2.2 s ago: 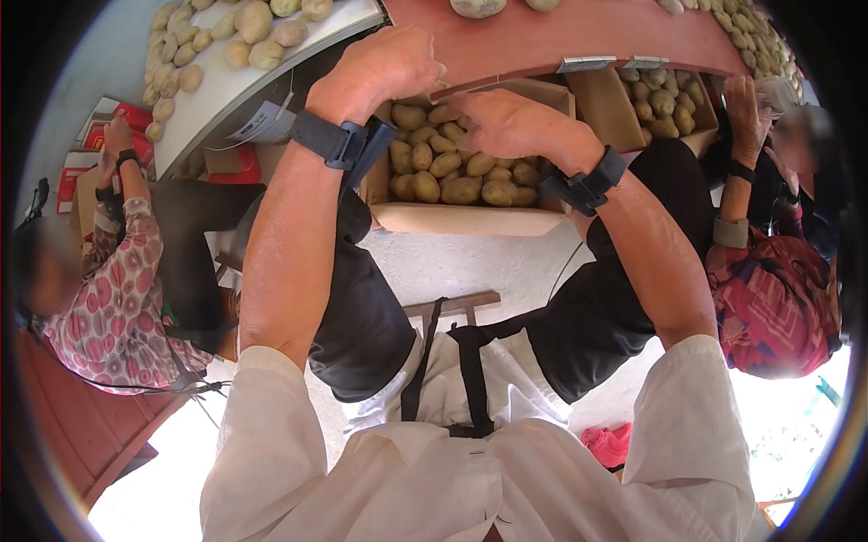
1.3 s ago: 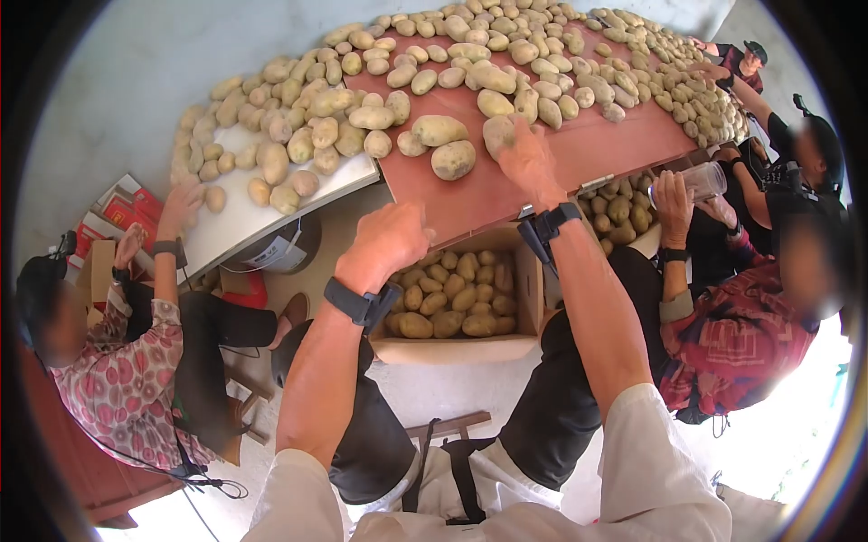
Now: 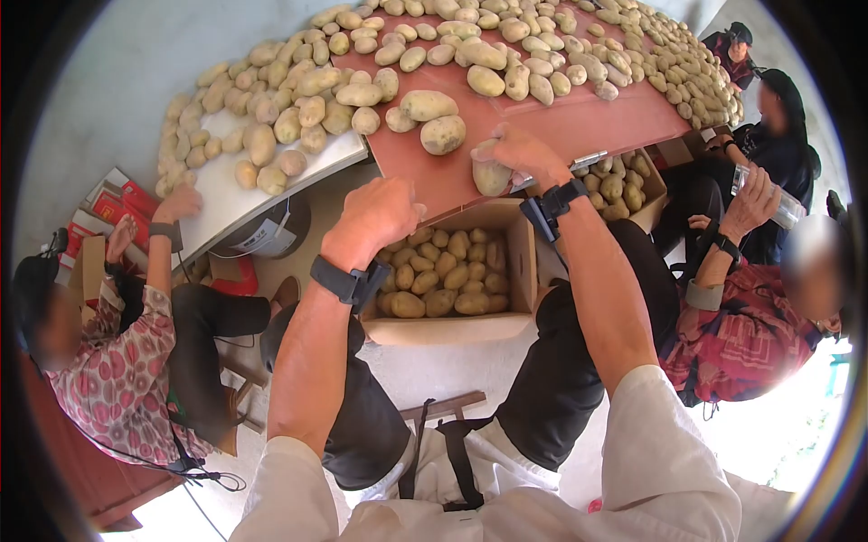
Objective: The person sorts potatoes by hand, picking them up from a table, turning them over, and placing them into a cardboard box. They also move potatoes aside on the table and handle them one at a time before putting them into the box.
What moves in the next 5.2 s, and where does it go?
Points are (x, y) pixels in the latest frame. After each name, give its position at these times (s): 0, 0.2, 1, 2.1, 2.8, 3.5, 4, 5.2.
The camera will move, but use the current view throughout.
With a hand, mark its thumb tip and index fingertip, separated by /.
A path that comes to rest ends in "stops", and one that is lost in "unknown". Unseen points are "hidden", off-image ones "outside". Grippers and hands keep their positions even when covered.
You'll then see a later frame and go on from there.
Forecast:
dusty oval potato: (490, 169) (488, 172) (485, 256) stops
plump potato with dark spots: (442, 134) (442, 134) (442, 134) (440, 160) (434, 183) (437, 187) (441, 189) (385, 248)
large long potato: (429, 104) (429, 104) (429, 104) (429, 104) (429, 104) (449, 154) (484, 160) (480, 163)
left hand: (419, 213)/(402, 207) (420, 213)/(403, 206) (423, 207)/(407, 199) (419, 203)/(402, 197) (425, 201)/(417, 177) (426, 197)/(410, 179) (434, 187)/(423, 161) (372, 244)/(376, 217)
right hand: (478, 155)/(492, 144) (480, 152)/(488, 146) (505, 193)/(502, 192) (438, 175)/(452, 135) (457, 185)/(458, 177) (457, 159)/(454, 129) (478, 142)/(479, 126) (476, 146)/(480, 128)

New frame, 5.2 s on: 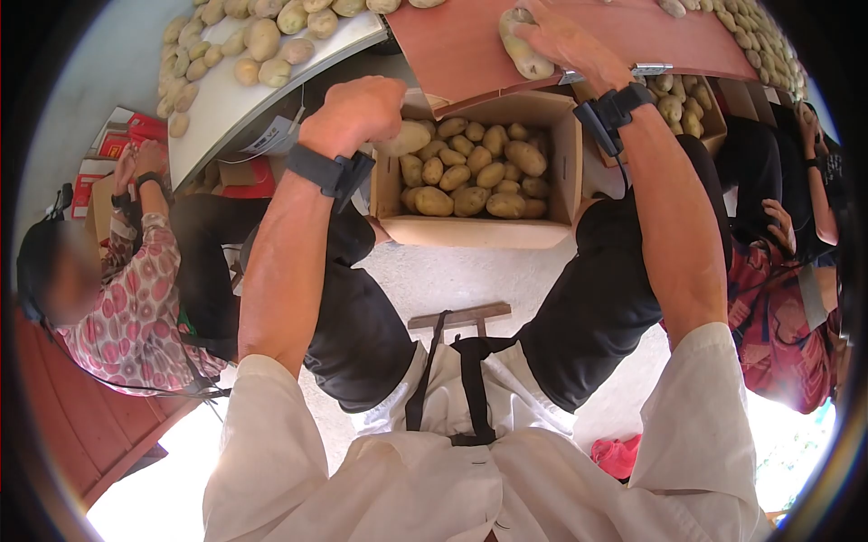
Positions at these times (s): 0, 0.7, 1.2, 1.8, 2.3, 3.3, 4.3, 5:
large long potato: (525, 43) (528, 83) (536, 136) stops
small pale potato: (426, 1) (426, 1) (426, 1) (426, 1) (426, 1) (467, 36) (440, 37) (411, 126)
left hand: (388, 134)/(395, 104) (413, 96)/(403, 81) (412, 94)/(400, 82) (416, 92)/(407, 83) (434, 105)/(417, 91) (435, 110)/(421, 102) (461, 56)/(423, 22) (418, 107)/(402, 83)
right hand: (520, 27)/(525, 11) (514, 64)/(515, 44) (556, 92)/(547, 79) (551, 72)/(550, 73) (502, 45)/(503, 38) (470, 55)/(469, 23) (453, 26)/(442, 27) (501, 9)/(484, 10)

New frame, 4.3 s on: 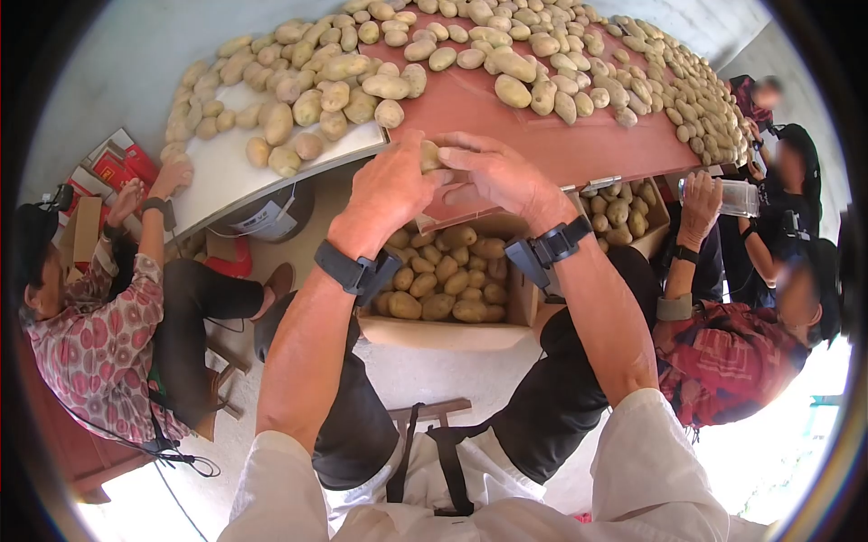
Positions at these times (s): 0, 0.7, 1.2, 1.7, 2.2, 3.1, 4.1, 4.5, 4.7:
small pale potato: (430, 156) (388, 226) hidden hidden hidden hidden hidden hidden hidden
smooth long oval potato: (513, 91) (513, 91) (513, 91) (513, 91) (513, 91) (513, 91) (502, 126) (502, 140) (502, 153)
pale oval potato: hidden hidden hidden hidden (502, 58) (501, 71) (476, 78) (473, 84) (454, 99)
pinkish oval potato: hidden hidden hidden hidden (518, 70) (506, 84) (484, 99) (481, 106) (468, 120)
left hand: (444, 176)/(417, 139) (399, 212)/(385, 188) (407, 199)/(400, 189) (419, 208)/(403, 199) (401, 210)/(386, 197) (433, 222)/(421, 201) (428, 225)/(419, 207) (427, 229)/(414, 215) (437, 227)/(420, 214)
right hand: (445, 151)/(431, 146) (482, 140)/(465, 136) (478, 159)/(466, 155) (514, 124)/(519, 111) (510, 57)/(524, 43) (498, 88)/(508, 62) (482, 106)/(480, 73) (478, 115)/(476, 80) (466, 133)/(456, 96)

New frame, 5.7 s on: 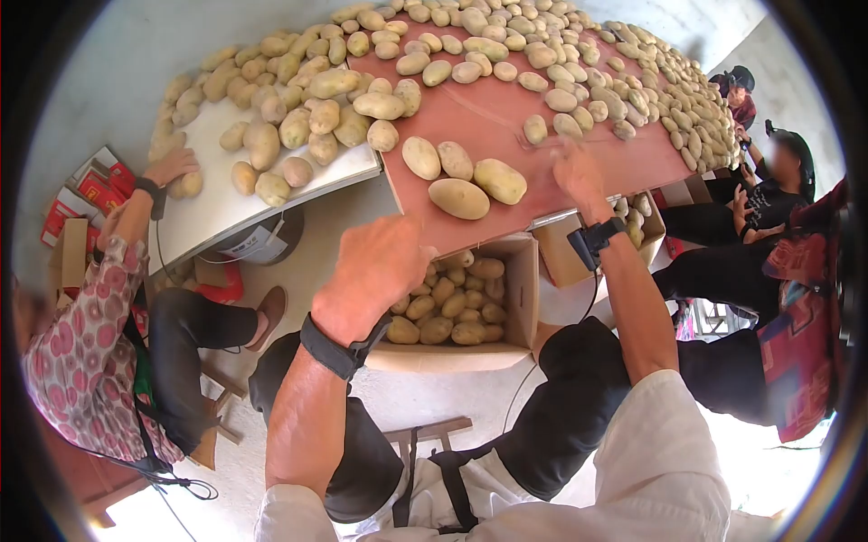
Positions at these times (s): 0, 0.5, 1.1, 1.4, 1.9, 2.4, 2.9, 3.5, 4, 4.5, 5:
large yellowish potato: (499, 180) (499, 180) (499, 180) (499, 180) (499, 180) (499, 180) (499, 180) (496, 186) (510, 204) (489, 321) (489, 321)
knobbly yellow potato: (560, 169) (556, 172) (465, 177) (453, 181) (399, 192) (387, 248) (461, 259) hidden hidden hidden hidden
left hand: (429, 252)/(413, 237) (421, 245)/(403, 231) (468, 182)/(469, 186) (459, 196)/(454, 162) (406, 197)/(393, 179) (388, 245)/(370, 238) (471, 272)/(453, 266) (446, 233)/(430, 233) (437, 217)/(424, 218) (435, 205)/(421, 209) (427, 202)/(413, 206)
right hand: (555, 152)/(559, 135) (560, 158)/(548, 148) (464, 212)/(467, 112) (454, 223)/(469, 133) (521, 152)/(523, 131) (526, 169)/(524, 153) (523, 174)/(520, 161) (494, 202)/(497, 170) (508, 224)/(511, 190) (495, 206)/(503, 194) (453, 213)/(466, 179)

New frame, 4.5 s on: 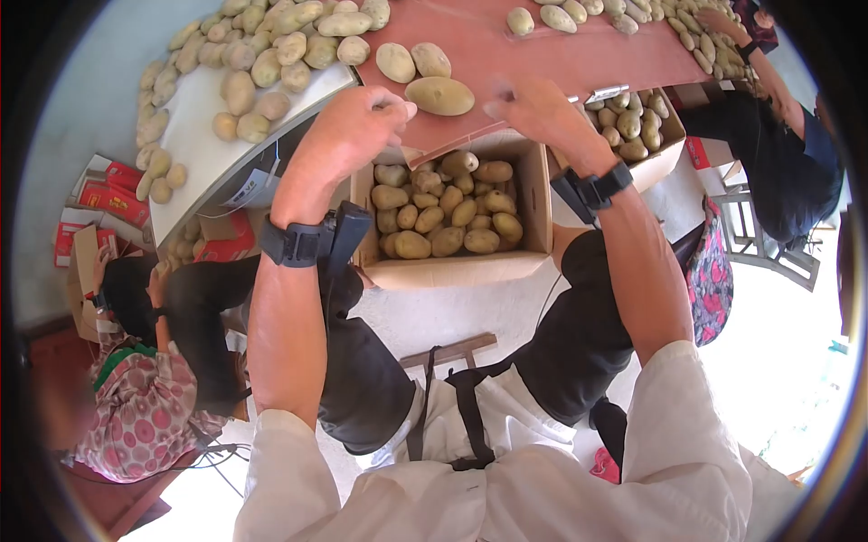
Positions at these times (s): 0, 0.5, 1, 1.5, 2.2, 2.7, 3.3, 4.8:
smooth long oval potato: (439, 96) (437, 99) (423, 172) (411, 202) (411, 202) (411, 202) (411, 202) hidden
pale oval potato: (395, 62) (395, 62) (395, 62) (395, 62) (395, 62) (395, 62) (395, 62) (483, 132)
pinkish oval potato: (431, 61) (431, 61) (431, 61) (431, 61) (449, 95) (479, 142) hidden hidden
left hand: (416, 110)/(405, 117) (407, 107)/(396, 116) (404, 114)/(391, 120) (393, 126)/(382, 130) (394, 109)/(383, 114) (393, 86)/(381, 94) (402, 77)/(387, 77) (486, 140)/(492, 115)
right hand: (490, 104)/(498, 92) (444, 118)/(454, 81) (438, 193)/(437, 158) (450, 105)/(449, 100) (437, 100)/(441, 74) (467, 142)/(469, 116) (489, 98)/(493, 90) (515, 55)/(516, 54)

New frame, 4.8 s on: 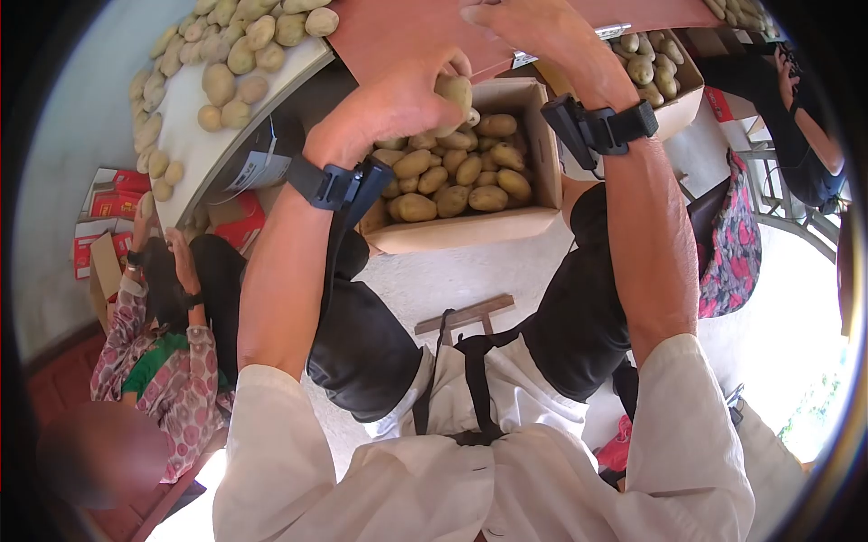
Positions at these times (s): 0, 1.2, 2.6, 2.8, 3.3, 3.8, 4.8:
light tan potato: hidden hidden outside outside outside outside (375, 10)
greenish oval potato: hidden hidden outside outside outside outside (413, 38)
left hand: (453, 112)/(460, 80) (476, 84)/(474, 72) (412, 107)/(399, 104) (408, 109)/(394, 107) (369, 144)/(350, 130) (360, 153)/(341, 137) (380, 155)/(365, 129)
right hand: (475, 12)/(479, 10) (495, 19)/(498, 11) (431, 40)/(428, 18) (387, 21)/outside outside outside (384, 27)/outside

